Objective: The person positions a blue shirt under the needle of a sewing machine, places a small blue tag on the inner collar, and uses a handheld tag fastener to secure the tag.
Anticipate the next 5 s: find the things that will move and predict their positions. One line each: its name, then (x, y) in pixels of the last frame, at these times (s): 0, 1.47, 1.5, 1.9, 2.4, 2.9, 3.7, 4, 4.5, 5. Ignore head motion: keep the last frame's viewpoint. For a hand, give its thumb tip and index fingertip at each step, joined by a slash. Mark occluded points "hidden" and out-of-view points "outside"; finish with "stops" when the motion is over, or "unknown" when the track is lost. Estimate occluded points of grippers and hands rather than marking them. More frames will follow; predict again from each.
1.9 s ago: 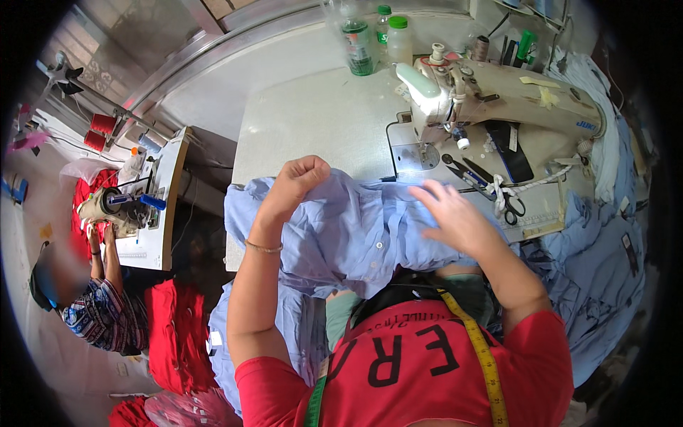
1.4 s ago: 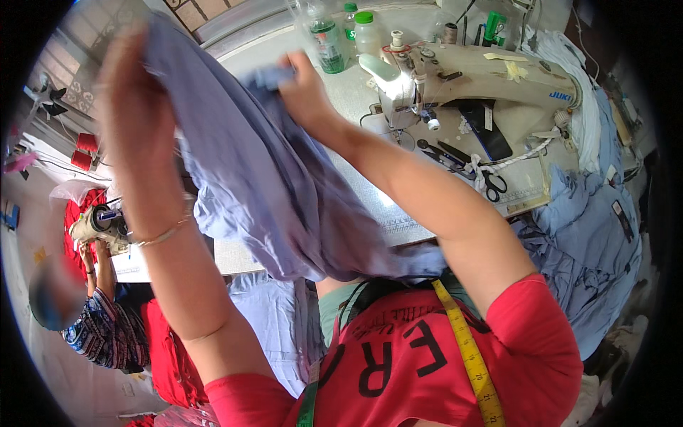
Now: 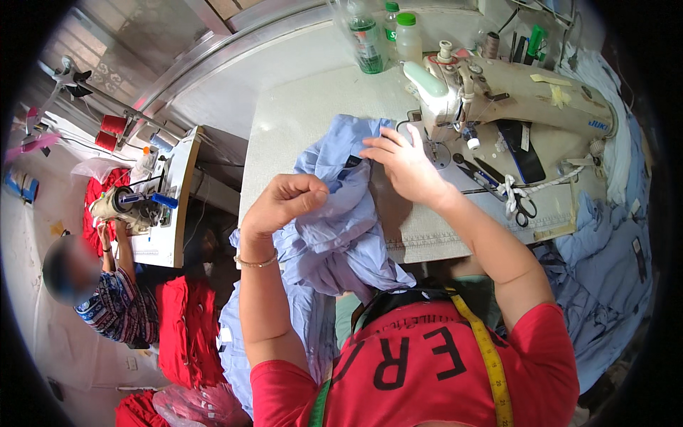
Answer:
light blue shirt with hang tag: (336, 208) (373, 215) (374, 215) (376, 215) (369, 206) (365, 207) (354, 210) stops
black thread snips with white cord: (480, 176) (480, 176) (480, 176) (480, 176) (474, 171) (471, 183) (425, 223) (425, 224) (422, 222) (418, 221)
left hand: (323, 198)/(324, 199) (383, 195)/(383, 202) (383, 195)/(383, 201) (386, 203)/(385, 208) (401, 210)/(400, 214) (405, 211)/(406, 216) stops
right hand: (390, 165)/(366, 154) (435, 207)/(436, 187) (433, 212)/(434, 191) (451, 197)/(446, 189) (485, 194)/(481, 175) (485, 190)/(480, 178) (423, 234)/(425, 218) stops

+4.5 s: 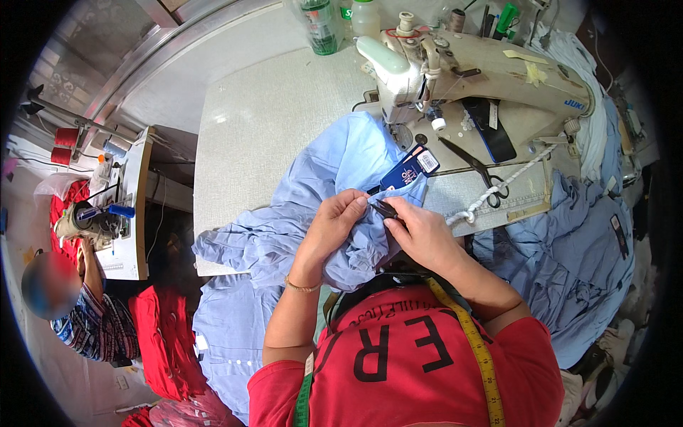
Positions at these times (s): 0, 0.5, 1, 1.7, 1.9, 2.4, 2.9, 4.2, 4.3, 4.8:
black thread snips with white cord: (387, 211) (383, 211) (392, 213) (389, 212) (390, 213) (385, 214) (407, 199) (418, 183) (436, 176) (477, 176)
left hand: (366, 202)/(371, 205) (365, 200)/(370, 209) (365, 205)/(371, 207) (365, 204)/(371, 206) (367, 205)/(371, 209) (370, 211)/(370, 209) (366, 215)/(366, 212) (361, 218)/(360, 220) (363, 217)/(362, 218) (364, 219)/(364, 213)
right hand: (390, 221)/(390, 204) (387, 220)/(387, 204) (388, 221)/(391, 207) (386, 221)/(388, 205) (383, 220)/(384, 204) (377, 220)/(372, 206) (398, 209)/(395, 202) (419, 190)/(419, 179) (436, 183)/(438, 170) (381, 219)/(376, 203)

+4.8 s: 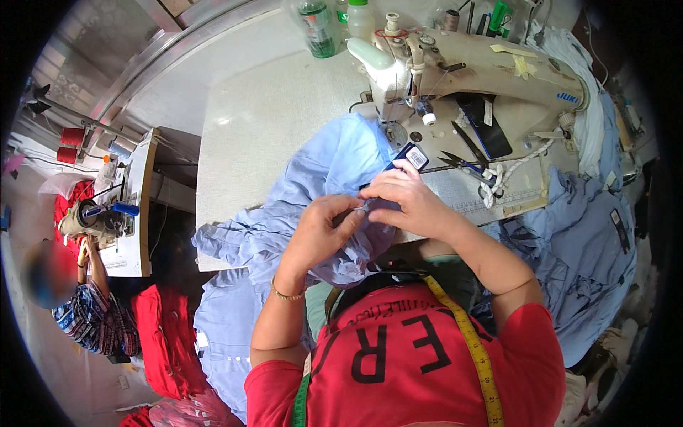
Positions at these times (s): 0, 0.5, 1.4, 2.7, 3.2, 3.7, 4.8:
black thread snips with white cord: (464, 165) (464, 165) (464, 165) (464, 165) (464, 165) (464, 165) (389, 197)
left hand: (360, 213)/(359, 207) (329, 206)/(328, 195) (366, 211)/(369, 218) (374, 219)/(372, 216) (370, 207)/(370, 200) (367, 207)/(367, 208) (374, 214)/(372, 213)
right hand: (376, 213)/(371, 198) (378, 197)/(374, 196) (376, 207)/(376, 202) (377, 204)/(371, 208) (375, 208)/(374, 202) (442, 182)/(431, 170) (392, 209)/(395, 194)

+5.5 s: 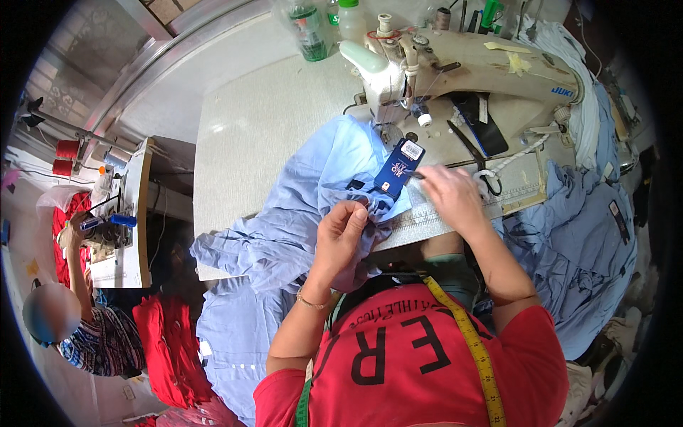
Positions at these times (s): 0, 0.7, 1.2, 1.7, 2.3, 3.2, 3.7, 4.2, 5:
black thread snips with white cord: (420, 175) (456, 170) stops
left hand: (364, 214)/(365, 215) (361, 213)/(362, 204) (366, 206)/(363, 202) (352, 200)/(349, 200) (342, 190)/(344, 197) (356, 201)/(362, 201) (354, 199)/(358, 200) (369, 201)/(371, 202) (356, 197)/(352, 192)
right hand: (424, 185)/(422, 173) (377, 210)/(376, 203) (391, 198)/(392, 198) (418, 178)/(419, 175) (400, 165)/(392, 159) (369, 201)/(372, 196) (369, 196)/(372, 190) (393, 181)/(394, 184) (382, 194)/(382, 190)

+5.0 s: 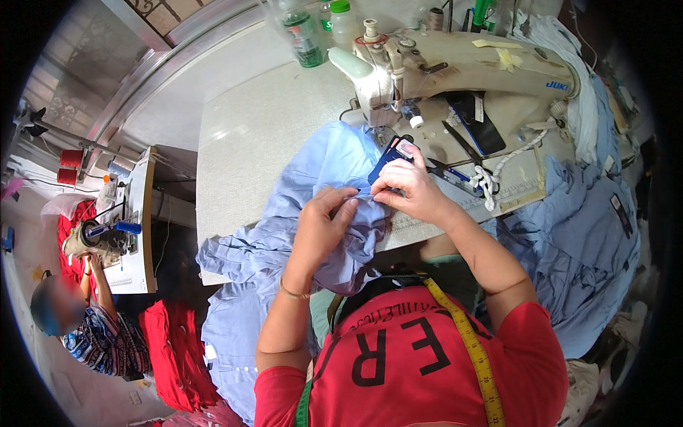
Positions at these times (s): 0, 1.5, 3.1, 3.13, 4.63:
left hand: (352, 200)/(349, 196) (372, 208)/(374, 208) (358, 203)/(359, 195) (359, 200)/(361, 191) (361, 201)/(361, 200)
right hand: (379, 197)/(379, 193) (394, 198)/(395, 194) (377, 193)/(377, 191) (378, 194)/(378, 192) (386, 189)/(390, 182)

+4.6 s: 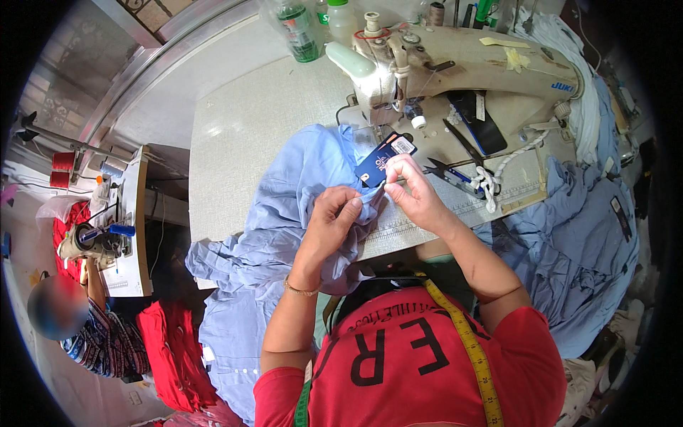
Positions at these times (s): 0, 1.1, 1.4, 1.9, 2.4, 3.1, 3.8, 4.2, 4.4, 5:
left hand: (359, 203)/(358, 202) (362, 208)/(362, 207) (356, 209)/(357, 207) (383, 230)/(386, 229) (361, 209)/(368, 209) (370, 213)/(371, 205) (369, 211)/(370, 206) (367, 210)/(368, 210) stops
right hand: (385, 192)/(389, 184) (392, 179)/(391, 173) (383, 198)/(374, 178) (381, 209)/(378, 204) (382, 212)/(379, 204) (380, 209)/(380, 203) (379, 211)/(379, 204) (388, 202)/(389, 197) (393, 199)/(394, 194) (390, 206)/(392, 202)

